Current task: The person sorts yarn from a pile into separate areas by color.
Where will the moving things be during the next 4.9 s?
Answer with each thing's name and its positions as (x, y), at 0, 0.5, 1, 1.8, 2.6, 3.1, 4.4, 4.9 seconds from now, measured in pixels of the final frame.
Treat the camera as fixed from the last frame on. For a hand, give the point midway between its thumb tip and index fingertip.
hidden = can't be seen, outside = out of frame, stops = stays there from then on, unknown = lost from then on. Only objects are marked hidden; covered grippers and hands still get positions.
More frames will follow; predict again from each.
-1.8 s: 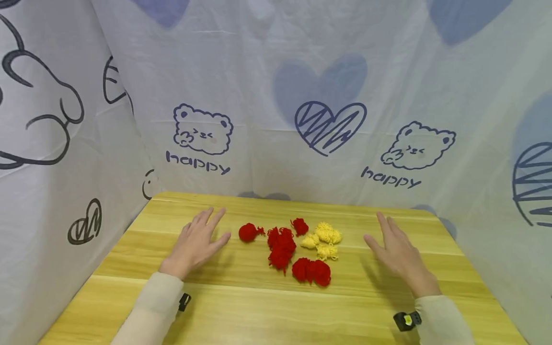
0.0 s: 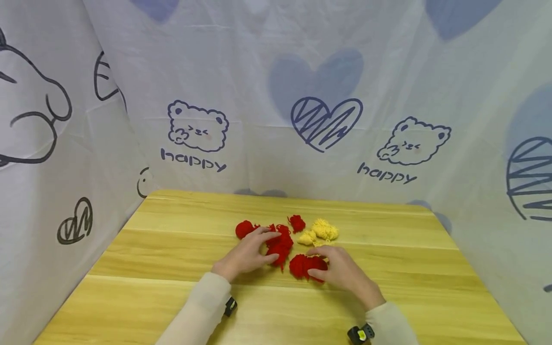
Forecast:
large tangled red yarn bundle: (280, 244) (281, 244) (282, 244) (281, 244) (279, 242) (272, 231) (209, 222) (185, 228)
left hand: (278, 241) (284, 244) (280, 244) (275, 243) (270, 240) (261, 233) (203, 226) (181, 231)

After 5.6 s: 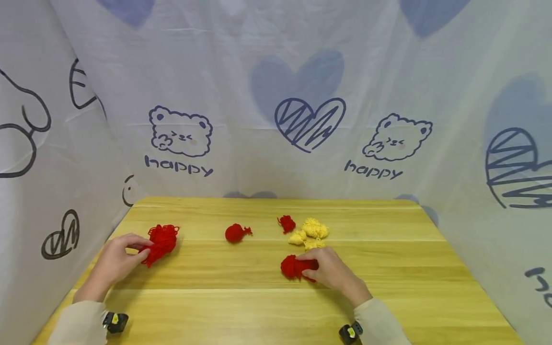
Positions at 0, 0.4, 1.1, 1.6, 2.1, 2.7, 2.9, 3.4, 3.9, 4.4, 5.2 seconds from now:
large tangled red yarn bundle: (160, 243) (162, 251) (158, 256) (158, 257) (160, 258) (153, 257) stops
oblong two-lobed red yarn skein: (298, 267) (299, 270) (298, 269) (296, 270) (297, 269) (269, 255) (250, 253) (204, 254) (187, 257) (186, 251) (183, 251)
right hand: (296, 261) (296, 261) (296, 261) (296, 261) (296, 260) (269, 248) (252, 245) (210, 248) (194, 250) (194, 245) (201, 245)

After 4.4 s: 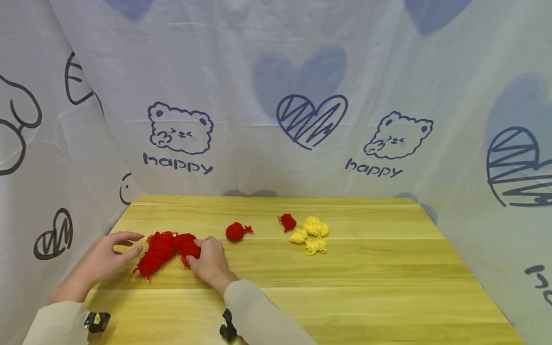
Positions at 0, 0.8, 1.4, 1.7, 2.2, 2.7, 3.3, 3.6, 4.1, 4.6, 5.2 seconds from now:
loose yellow yarn bundle: (316, 246) (316, 246) (316, 246) (316, 246) (316, 246) (314, 246) (314, 247) (312, 248) (311, 248) (314, 243) (328, 237)
left hand: (150, 240) (157, 236) (204, 231) (220, 234) (236, 228) (241, 228) stops
right hand: (194, 244) (201, 244) (252, 232) (284, 231) (311, 232) (313, 241) (308, 243) (306, 244) (304, 242) (307, 238) (320, 233)

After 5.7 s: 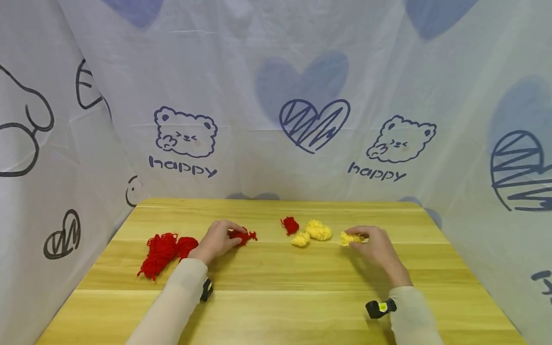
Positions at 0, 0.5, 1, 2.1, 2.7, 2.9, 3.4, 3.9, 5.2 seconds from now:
loose yellow yarn bundle: (351, 239) (372, 242) (384, 244) (408, 250) (416, 252) (419, 253) (419, 258) stops
right hand: (342, 234) (362, 238) (374, 241) (397, 246) (407, 247) (409, 248) (410, 252) stops

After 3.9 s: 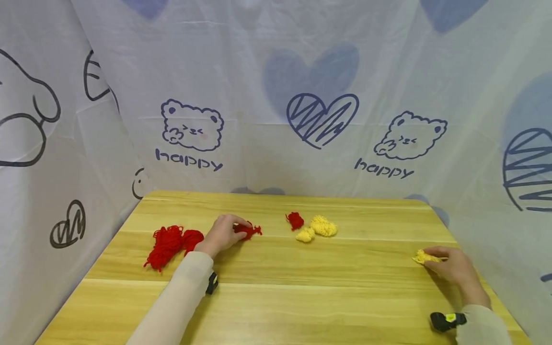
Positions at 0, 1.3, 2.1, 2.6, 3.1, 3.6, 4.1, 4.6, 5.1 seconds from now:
round red yarn ball with a tail: (244, 230) (242, 231) (225, 235) (220, 242) (215, 247) stops
left hand: (249, 228) (246, 227) (230, 231) (225, 238) (221, 242) (219, 244) stops

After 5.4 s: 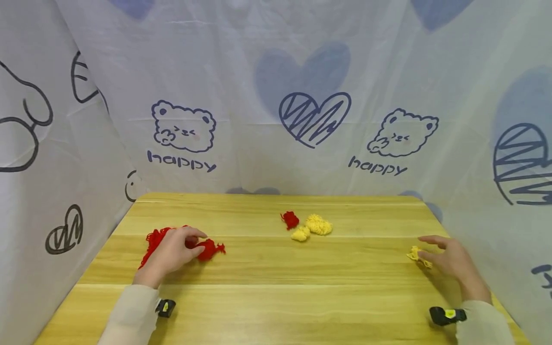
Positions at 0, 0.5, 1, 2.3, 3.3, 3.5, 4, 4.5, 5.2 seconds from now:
left hand: (208, 240) (227, 230) (258, 230) (284, 215) (290, 215) (290, 216) stops
right hand: (409, 241) (384, 225) (352, 220) (301, 228) (294, 238) stops

